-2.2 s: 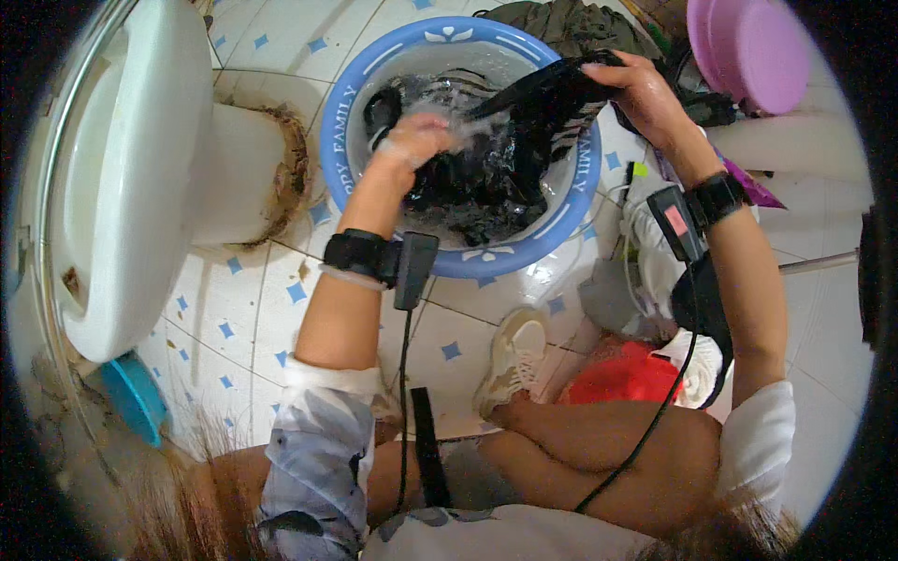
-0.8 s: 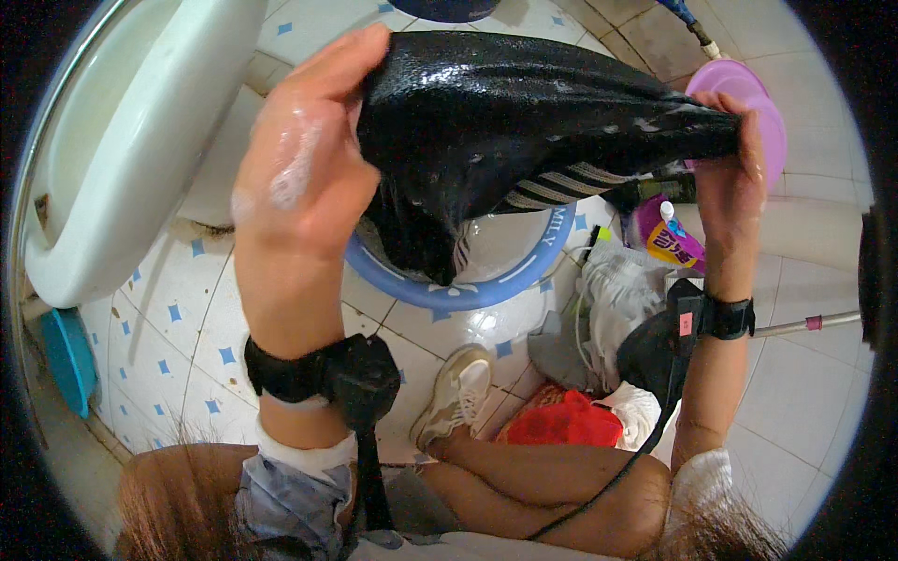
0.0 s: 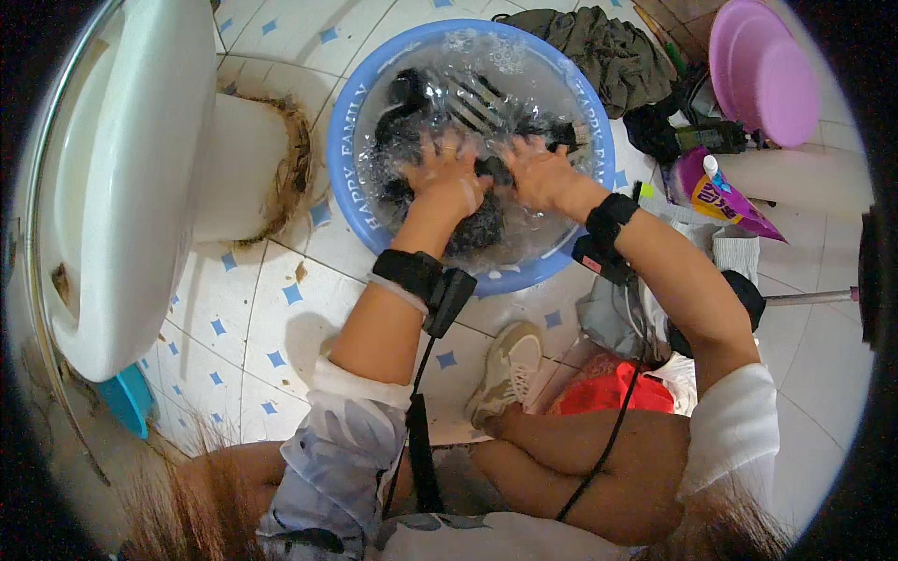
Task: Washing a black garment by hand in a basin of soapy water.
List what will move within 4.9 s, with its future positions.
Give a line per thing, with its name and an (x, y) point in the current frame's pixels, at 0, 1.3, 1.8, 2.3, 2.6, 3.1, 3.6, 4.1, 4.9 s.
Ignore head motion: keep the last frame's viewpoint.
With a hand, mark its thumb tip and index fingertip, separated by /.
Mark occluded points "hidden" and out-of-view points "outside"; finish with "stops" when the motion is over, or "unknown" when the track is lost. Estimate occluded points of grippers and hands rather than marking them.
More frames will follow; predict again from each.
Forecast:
black garment with white stripes: (470, 154) (483, 152) (563, 127) (627, 112) (545, 140) (483, 132) (485, 153) (624, 126) (534, 102)
left hand: (486, 182)/(470, 138) (533, 228)/(564, 217) (528, 177)/(515, 114) unknown
right hand: (504, 190)/(498, 145) (504, 161)/(505, 126) (699, 44)/(697, 24) unknown

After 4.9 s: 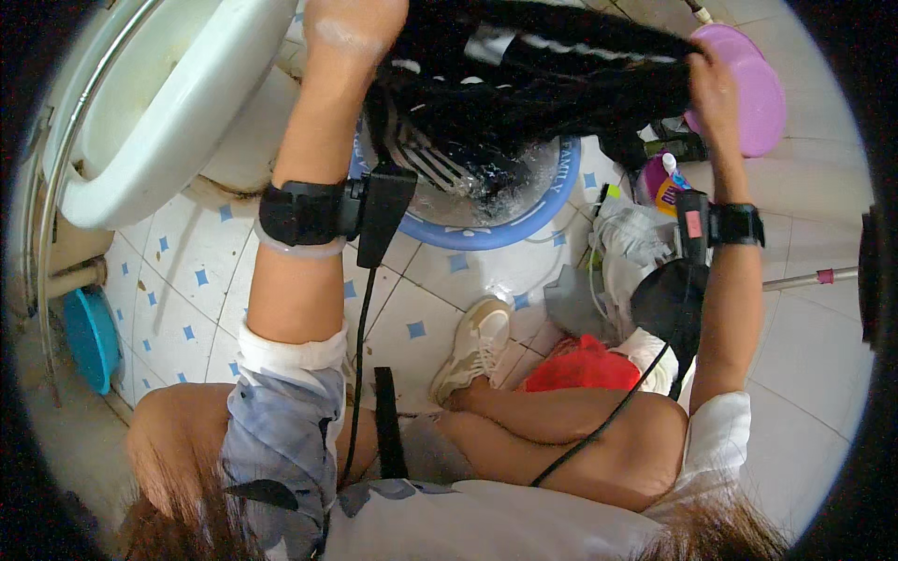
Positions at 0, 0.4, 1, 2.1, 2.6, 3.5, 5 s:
black garment with white stripes: (519, 87) (468, 119) (471, 113) outside outside (461, 169) (544, 79)
left hand: outside (447, 179)/(467, 141) (422, 167)/(439, 151) unknown
right hand: (693, 59)/(690, 45) (523, 165)/(510, 134) (504, 166)/(492, 163) unknown

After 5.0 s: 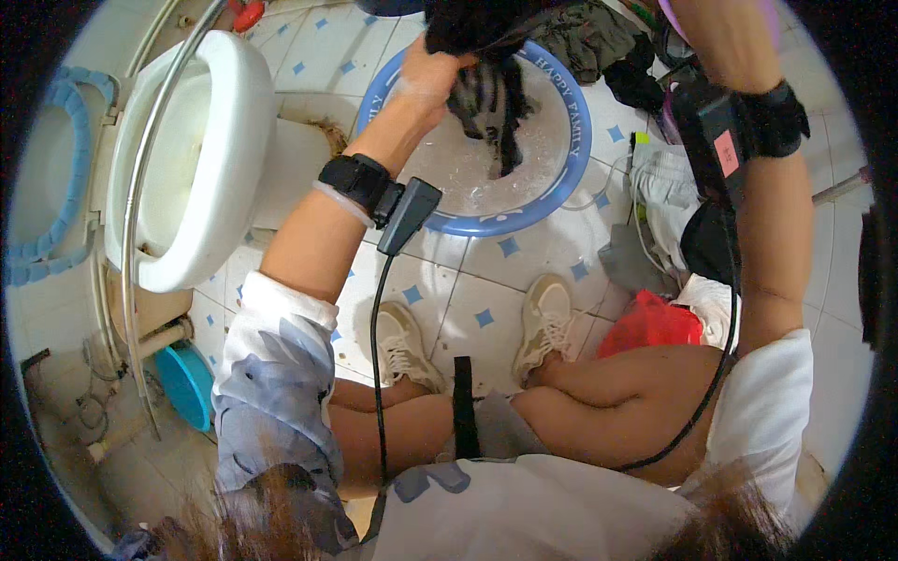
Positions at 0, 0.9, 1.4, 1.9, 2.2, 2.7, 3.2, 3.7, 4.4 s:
black garment with white stripes: (491, 59) (462, 143) (495, 126) (425, 134) (469, 139) (474, 150) (477, 128) (449, 124) (453, 115)
left hand: (471, 54)/(466, 37) (441, 162)/(463, 122) (439, 147)/(450, 124) (450, 150)/(455, 135) (457, 160)/(456, 125) (434, 179)/(450, 140) (471, 64)/(486, 74) (449, 101)/(453, 90) (453, 93)/(452, 86)

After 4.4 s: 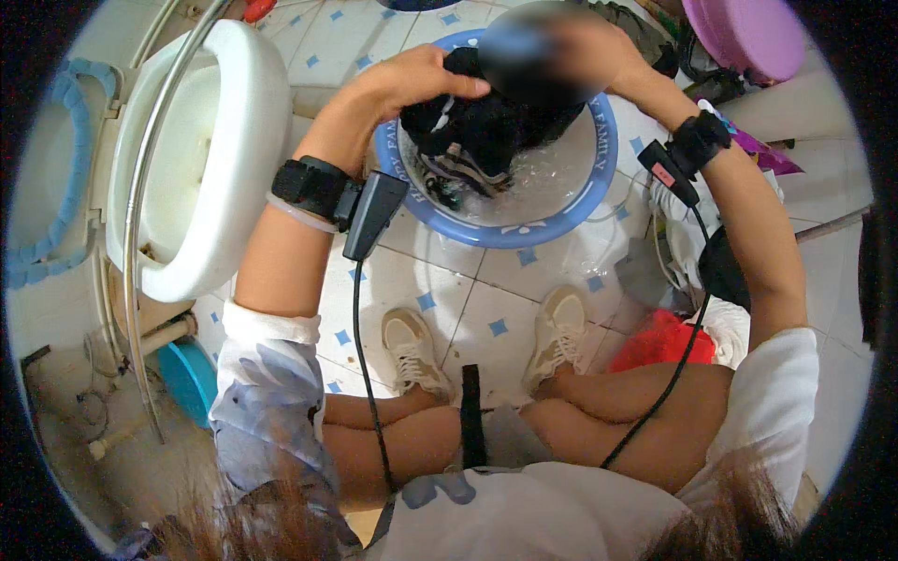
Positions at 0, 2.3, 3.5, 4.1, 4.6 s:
black garment with white stripes: (484, 123) (596, 18) (518, 91) (527, 130) (525, 114)

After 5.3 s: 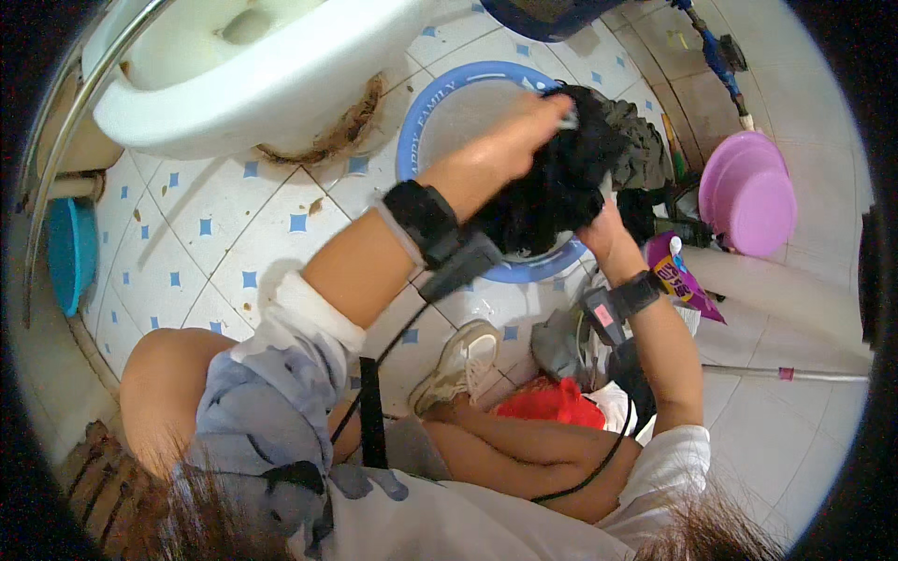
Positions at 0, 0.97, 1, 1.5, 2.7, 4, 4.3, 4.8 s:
black garment with white stripes: (554, 175) (511, 150) (507, 150) (551, 161) (535, 151) (562, 163) (539, 149) (545, 165)
left hand: (573, 99)/(576, 113) (468, 168)/(443, 157) (472, 176)/(448, 167) (489, 165)/(465, 149) (549, 90)/(558, 97) (481, 92)/(496, 96) (550, 146)/(556, 144) (535, 115)/(558, 116)
right hand: (583, 164)/(564, 152) (521, 192)/(524, 171) (519, 188)/(522, 168) (608, 138)/(601, 132) (582, 146)/(570, 138) (680, 151)/(674, 132) (523, 214)/(521, 192) (582, 166)/(577, 153)

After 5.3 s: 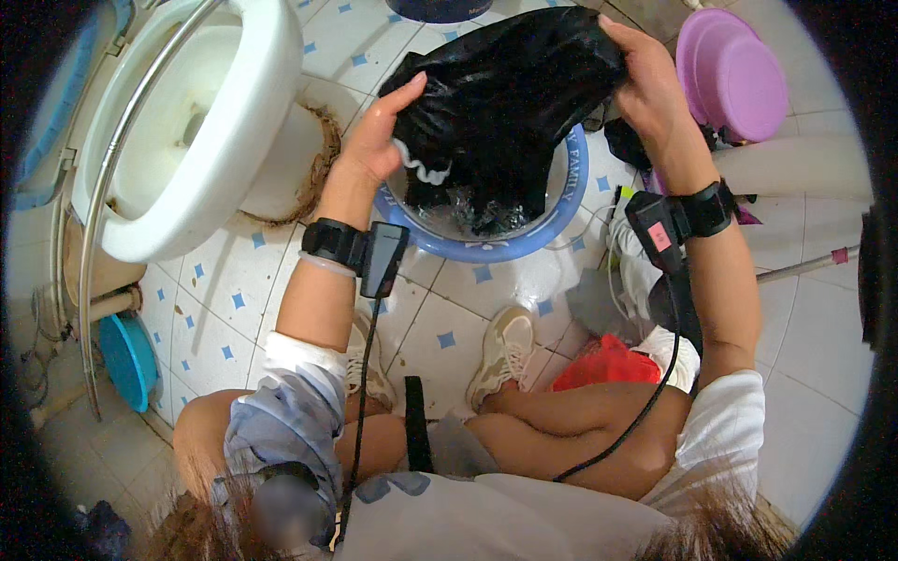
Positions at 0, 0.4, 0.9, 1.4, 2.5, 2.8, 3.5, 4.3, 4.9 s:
black garment with white stripes: (498, 112) (481, 136) (477, 116) (478, 139) (498, 160) (495, 170) (554, 115) (500, 128) (499, 141)
left hand: (427, 87)/(447, 83) (462, 95)/(478, 81) (403, 97)/(410, 88) (410, 90)/(392, 87) (463, 198)/(466, 167) (454, 194)/(454, 184) (492, 146)/(491, 138) (386, 76)/(370, 66) (417, 112)/(414, 93)
right hand: (604, 21)/(585, 19) (521, 79)/(513, 74) (600, 59)/(594, 54) (608, 75)/(614, 76) (505, 167)/(484, 140) (510, 167)/(494, 154) outside (635, 78)/(634, 83) (597, 108)/(593, 98)

